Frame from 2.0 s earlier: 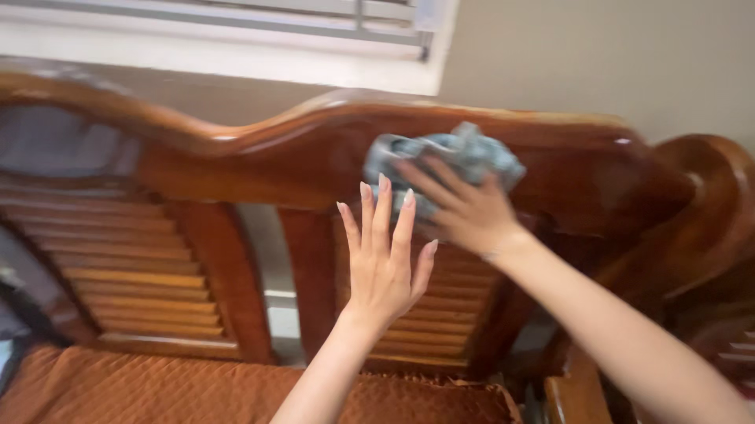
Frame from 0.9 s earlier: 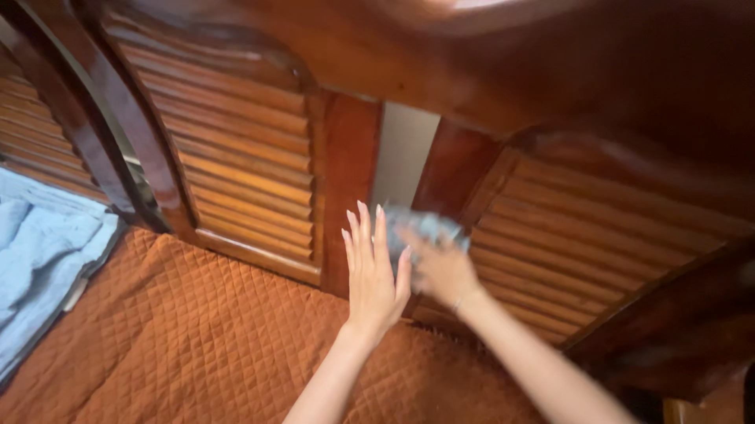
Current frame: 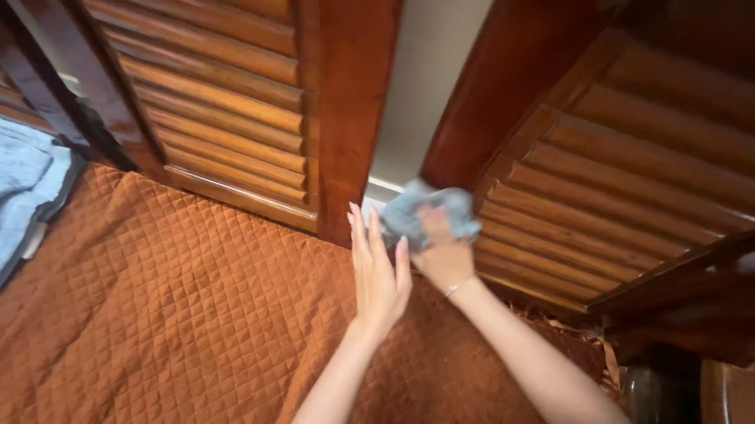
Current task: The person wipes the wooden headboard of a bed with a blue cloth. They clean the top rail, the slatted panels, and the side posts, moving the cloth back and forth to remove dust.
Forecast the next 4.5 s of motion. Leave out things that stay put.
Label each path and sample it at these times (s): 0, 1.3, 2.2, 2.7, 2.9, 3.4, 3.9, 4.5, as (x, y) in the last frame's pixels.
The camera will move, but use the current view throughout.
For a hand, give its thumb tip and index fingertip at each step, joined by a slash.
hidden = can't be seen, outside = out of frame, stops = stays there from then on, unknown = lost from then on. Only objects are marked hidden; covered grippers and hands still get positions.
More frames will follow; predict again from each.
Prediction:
blue-gray cleaning cloth: (427, 214) (467, 278) (536, 302) (709, 268) (684, 291) outside outside outside
left hand: (403, 241)/(368, 207) (463, 295)/(441, 257) (520, 319)/(511, 278) (598, 328)/(611, 283) (655, 333)/(678, 286) outside outside outside
right hand: (415, 250)/(415, 230) (478, 305)/(467, 293) (556, 328)/(547, 322) (649, 276)/(697, 262) (630, 288)/(689, 280) (753, 226)/outside outside outside

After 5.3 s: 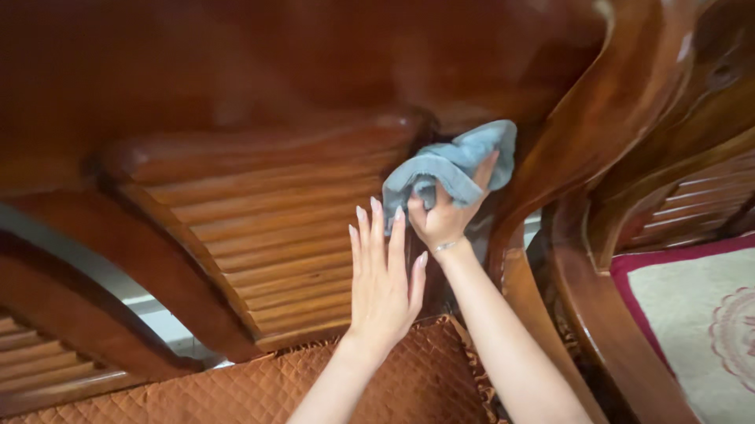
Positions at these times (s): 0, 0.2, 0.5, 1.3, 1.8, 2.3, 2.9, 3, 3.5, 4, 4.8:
blue-gray cleaning cloth: (451, 168) (436, 233) (425, 284) (382, 293) (394, 305) (352, 318) (250, 344) (246, 343) (231, 333) (229, 341) (242, 346)
left hand: (421, 259)/(396, 214) (416, 279)/(392, 240) (406, 291)/(383, 256) (387, 312)/(371, 278) (371, 320)/(347, 285) (310, 356)/(290, 320) (229, 367)/(190, 345) (226, 365)/(186, 344) (209, 380)/(166, 350) (198, 365)/(162, 340) (194, 368)/(161, 342)
right hand: (412, 192)/(437, 162) (408, 243)/(444, 224) (395, 292)/(411, 280) (383, 300)/(400, 285) (375, 319)/(400, 298) (336, 332)/(352, 323) (247, 353)/(253, 336) (247, 347)/(243, 345) (223, 350)/(226, 328) (227, 346)/(231, 338) (233, 367)/(245, 352)

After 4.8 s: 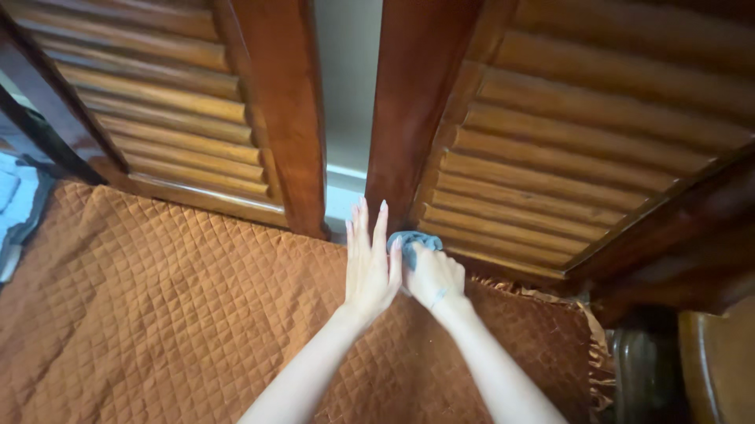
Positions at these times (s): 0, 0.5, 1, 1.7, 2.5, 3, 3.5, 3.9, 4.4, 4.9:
blue-gray cleaning cloth: (414, 246) (452, 155) (463, 148) (512, 52) outside outside outside outside outside outside
left hand: (397, 242)/(382, 204) (422, 168)/(389, 113) (448, 131)/(404, 67) (440, 87)/(393, 13) (509, 27)/outside outside (664, 16)/outside (592, 13)/outside outside outside
right hand: (403, 261)/(411, 253) (428, 181)/(450, 152) (445, 181)/(459, 137) (487, 77)/(509, 28) (563, 63)/outside (643, 32)/outside (652, 58)/outside (600, 82)/outside (694, 41)/outside outside

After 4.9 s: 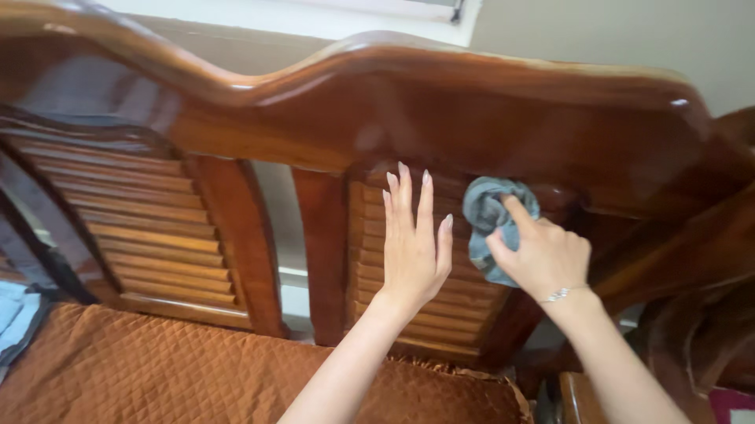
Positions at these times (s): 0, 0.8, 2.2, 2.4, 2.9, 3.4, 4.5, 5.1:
blue-gray cleaning cloth: (498, 214) (522, 241) (522, 274) (526, 273) (498, 316) (475, 344) (411, 256) (373, 221)
left hand: (448, 221)/(426, 177) (497, 255)/(481, 212) (488, 278)/(477, 242) (485, 288)/(475, 253) (465, 305)/(453, 273) (443, 333)/(433, 301) (358, 306)/(334, 282) (341, 293)/(311, 271)
right hand: (495, 232)/(507, 198) (499, 255)/(544, 227) (492, 275)/(510, 260) (494, 273)/(515, 257) (471, 322)/(483, 305) (450, 351)/(471, 332) (386, 284)/(387, 263) (357, 250)/(358, 231)

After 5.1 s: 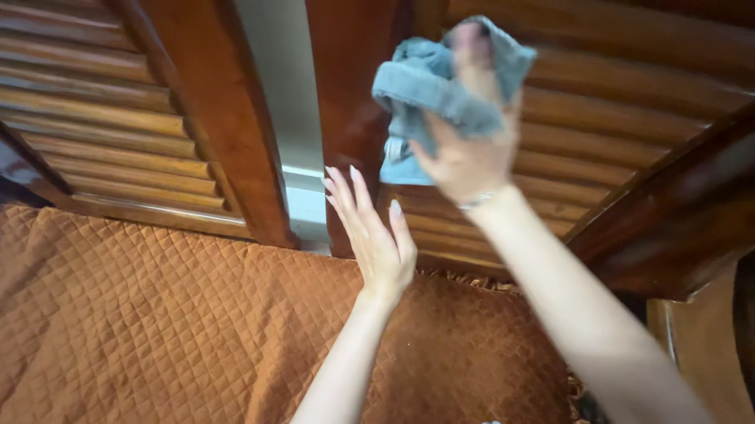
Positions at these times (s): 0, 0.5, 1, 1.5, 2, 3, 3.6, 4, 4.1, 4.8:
blue-gray cleaning cloth: (446, 97) (437, 272) (517, 287) (507, 290) (481, 298) (504, 287) (514, 293) (516, 298) (529, 283) (513, 293)
left hand: (394, 206)/(352, 172) (393, 211)/(395, 193) (482, 256)/(477, 243) (493, 259)/(485, 245) (471, 266)/(458, 259) (501, 275)/(498, 257) (516, 276)/(519, 278) (497, 257)/(503, 252) (505, 268)/(512, 254) (514, 246)/(505, 251)
right hand: (414, 147)/(423, 110) (451, 268)/(457, 227) (547, 254)/(503, 225) (594, 275)/(521, 253) (508, 308)/(492, 291) (531, 290)/(536, 279) (558, 318)/(546, 291) (555, 294)/(541, 283) (571, 278)/(549, 265) (555, 281)/(516, 267)

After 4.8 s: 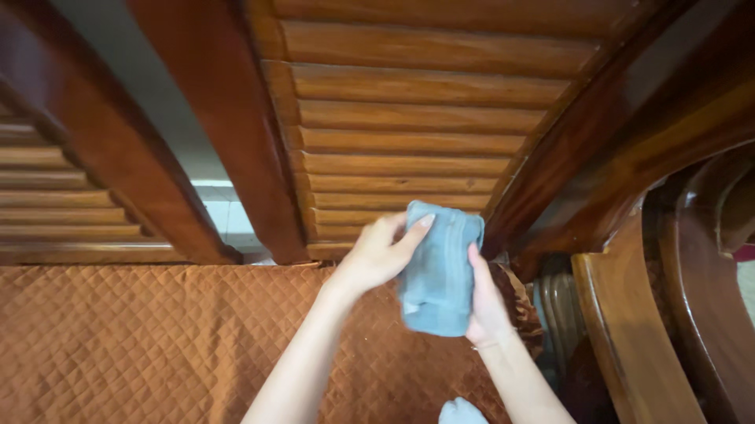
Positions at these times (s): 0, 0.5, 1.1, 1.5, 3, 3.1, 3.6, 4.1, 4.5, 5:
blue-gray cleaning cloth: (440, 267) (423, 92) outside outside (469, 102) (334, 120) (517, 161) (341, 166) (468, 194) (398, 209)
left hand: (428, 223)/(426, 229) (314, 138)/(314, 122) (243, 86)/(226, 55) (252, 55)/(231, 17) (288, 166)/(213, 125) (287, 170)/(213, 128) (285, 173)/(212, 134) (297, 172)/(227, 134) (303, 198)/(245, 167) (300, 209)/(251, 181)
right hand: (477, 249)/(445, 242) (380, 131)/(396, 76) (316, 58)/outside (587, 17)/outside (421, 127)/(463, 89) (314, 150)/(300, 106) (489, 179)/(536, 144) (337, 195)/(315, 175) (448, 213)/(430, 198) (395, 234)/(365, 224)

